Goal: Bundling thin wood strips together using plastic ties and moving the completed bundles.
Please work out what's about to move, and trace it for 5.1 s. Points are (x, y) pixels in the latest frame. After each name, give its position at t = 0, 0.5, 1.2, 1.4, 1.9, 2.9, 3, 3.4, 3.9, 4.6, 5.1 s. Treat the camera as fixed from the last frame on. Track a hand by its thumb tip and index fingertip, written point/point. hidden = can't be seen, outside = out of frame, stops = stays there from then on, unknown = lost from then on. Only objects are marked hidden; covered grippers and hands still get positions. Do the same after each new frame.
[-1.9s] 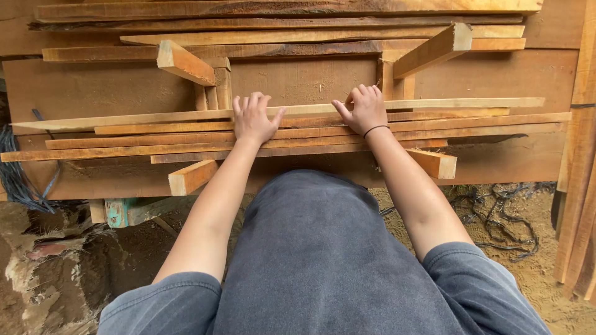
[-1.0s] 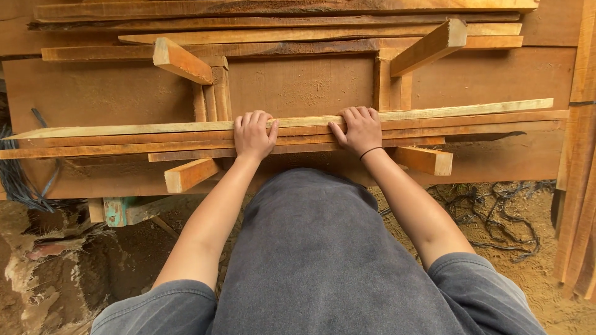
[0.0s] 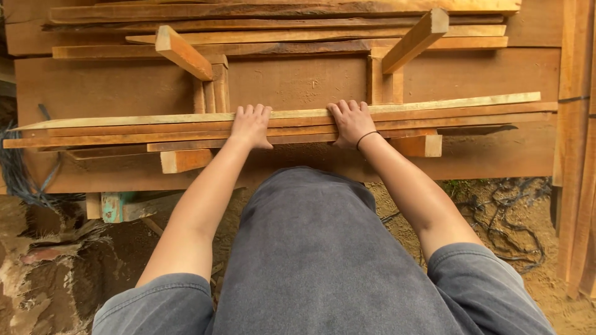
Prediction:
bunch of thin wood strips: (293, 127) (294, 131) (288, 120) (291, 114) (280, 93) (285, 88) (287, 90) (284, 85) hidden hidden hidden
pale pointed wood strip: (291, 114) (291, 118) (284, 103) (286, 100) hidden hidden hidden hidden hidden hidden hidden
thin dark-tipped wood strip: hidden hidden hidden hidden (285, 102) (288, 96) (287, 98) (285, 92) (295, 103) (304, 136) (301, 141)
short thick wood strip: (294, 140) (294, 144) (293, 130) (295, 120) (293, 86) (291, 81) stops
left hand: (268, 149)/(267, 109) (285, 146)/(280, 120) (264, 103)/(264, 127) (268, 103)/(265, 126) (265, 92)/(265, 110) (267, 65)/(289, 94) (273, 69)/(288, 98) (267, 90)/(263, 78) (269, 110)/(269, 90) (262, 147)/(265, 135) (281, 138)/(267, 144)
right hand: (334, 147)/(331, 105) (335, 150)/(330, 109) (320, 141)/(314, 102) (319, 135)/(313, 94) (327, 113)/(327, 79) (330, 111)/(323, 71) (330, 111)/(320, 70) (331, 115)/(348, 84) (341, 107)/(344, 89) (346, 141)/(346, 127) (331, 132)/(335, 136)

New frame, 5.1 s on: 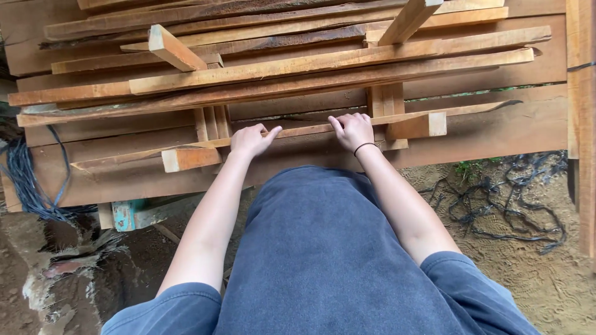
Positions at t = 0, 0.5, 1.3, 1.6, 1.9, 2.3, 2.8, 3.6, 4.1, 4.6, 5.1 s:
bark-edged wood strip: (284, 87) (284, 87) (284, 87) (284, 87) (284, 87) (284, 87) (284, 87) (281, 85) (282, 90) (295, 127) (293, 133)
left hand: (278, 129)/(266, 138) (268, 127)/(260, 139) (263, 143)/(257, 142) (262, 139)/(260, 137) (266, 129)/(259, 139) (265, 135)/(257, 133) (264, 144)/(260, 134) (259, 109)/(258, 90) (254, 103)/(254, 87) (261, 145)/(263, 130) (264, 146)/(268, 134)
right hand: (330, 119)/(335, 124) (341, 115)/(350, 126) (336, 139)/(350, 127) (336, 125)/(339, 123) (332, 117)/(343, 130) (338, 130)/(344, 118) (338, 136)/(341, 121) (345, 95)/(353, 70) (350, 95)/(354, 75) (369, 126)/(365, 110) (353, 134)/(353, 119)

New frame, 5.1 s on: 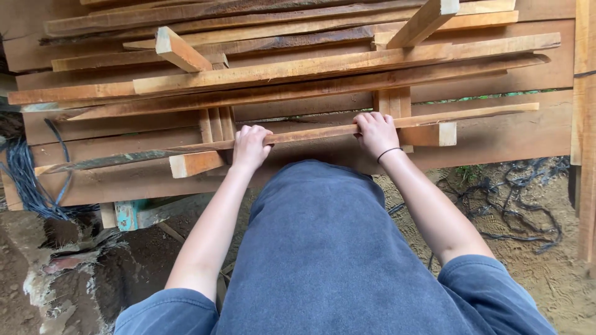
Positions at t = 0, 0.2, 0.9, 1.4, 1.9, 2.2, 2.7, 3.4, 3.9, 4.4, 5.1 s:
short thick wood strip: (293, 68) (293, 68) (293, 68) (293, 68) (293, 68) (293, 68) (293, 68) (293, 68) (293, 68) (299, 124) (296, 137)
left hand: (267, 148)/(271, 135) (267, 147)/(272, 134) (269, 149)/(270, 137) (268, 146)/(271, 135) (269, 148)/(269, 131) (268, 151)/(270, 138) (270, 143)/(272, 134) (278, 130)/(269, 131) (273, 90)/(253, 57) (270, 144)/(267, 122) (265, 151)/(265, 138)
right hand: (357, 137)/(357, 122) (358, 134)/(355, 124) (358, 136)/(357, 123) (353, 137)/(350, 124) (355, 138)/(356, 116) (355, 141)/(352, 126) (348, 135)/(344, 121) (335, 138)/(347, 118) (341, 76)/(355, 44) (354, 133)/(355, 108) (343, 140)/(339, 129)

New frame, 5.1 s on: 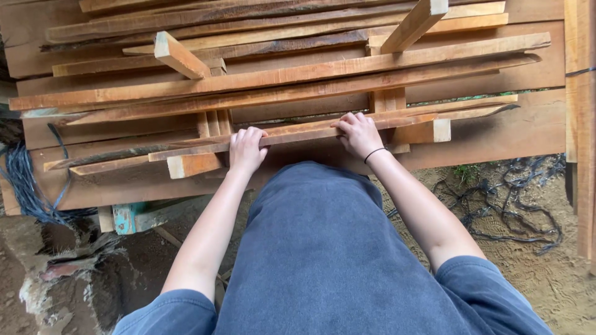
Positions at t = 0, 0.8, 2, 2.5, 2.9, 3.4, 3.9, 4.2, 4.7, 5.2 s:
tapered wood strip: (303, 89) (303, 89) (303, 89) (303, 89) (303, 94) (303, 99) (304, 108) (306, 112) (307, 122) (306, 115)
left hand: (264, 151)/(264, 138) (265, 156)/(262, 142) (264, 154)/(267, 140) (272, 153)/(271, 141) (265, 116)/(256, 100) (261, 116)/(257, 98) (267, 126)/(261, 107) (271, 123)/(262, 114) (268, 119)/(262, 129) (268, 119)/(259, 115)
right hand: (342, 140)/(338, 128) (344, 141)/(339, 129) (345, 143)/(339, 129) (336, 145)/(331, 131) (336, 104)/(344, 90) (340, 106)/(344, 86) (337, 116)/(340, 93) (336, 113)/(342, 101) (330, 111)/(342, 117) (333, 111)/(343, 101)

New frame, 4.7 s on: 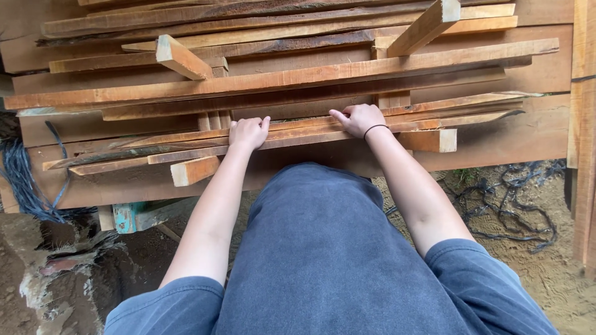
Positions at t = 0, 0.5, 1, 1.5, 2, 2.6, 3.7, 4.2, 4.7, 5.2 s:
medium yellowish wood strip: (305, 95) (305, 95) (305, 95) (305, 95) (305, 95) (305, 95) (305, 95) (305, 95) (305, 115) (306, 114)
left hand: (268, 119)/(262, 129) (268, 119)/(259, 115) (267, 117)/(260, 126) (263, 115)/(258, 118) (266, 119)/(260, 128) (253, 124)/(252, 128) (266, 121)/(266, 116) (275, 121)/(261, 99) (276, 121)/(263, 110) (270, 115)/(262, 120)
right hand: (331, 113)/(343, 118) (334, 113)/(345, 102) (333, 113)/(346, 115) (335, 108)/(344, 107) (331, 114)/(342, 119) (336, 114)/(341, 116) (343, 111)/(345, 104) (337, 108)/(347, 89) (337, 113)/(346, 97) (336, 106)/(345, 107)

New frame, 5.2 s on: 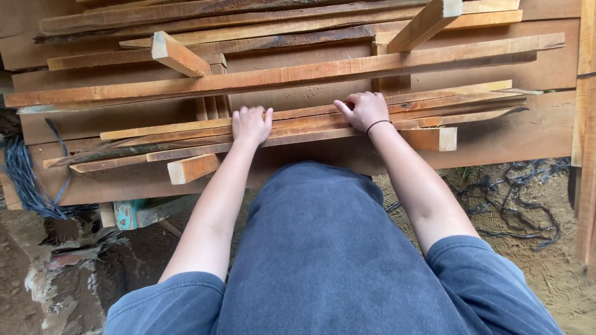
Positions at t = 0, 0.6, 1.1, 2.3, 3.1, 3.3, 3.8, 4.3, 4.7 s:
long orange wood strip: (293, 74) (293, 74) (293, 74) (293, 74) (295, 115) (295, 124) (290, 133) stops
left hand: (270, 111)/(262, 117) (273, 115)/(260, 103) (272, 114)/(257, 108) (269, 114)/(268, 111) (275, 127)/(266, 110) (277, 130)/(269, 116) (273, 139)/(267, 132) (274, 111)/(267, 118) (289, 121)/(267, 79)
right hand: (337, 103)/(346, 104) (338, 109)/(348, 91) (336, 108)/(350, 93) (341, 106)/(345, 99) (342, 118)/(350, 100) (339, 121)/(349, 106) (339, 132)/(346, 120) (343, 101)/(352, 109) (332, 103)/(349, 69)

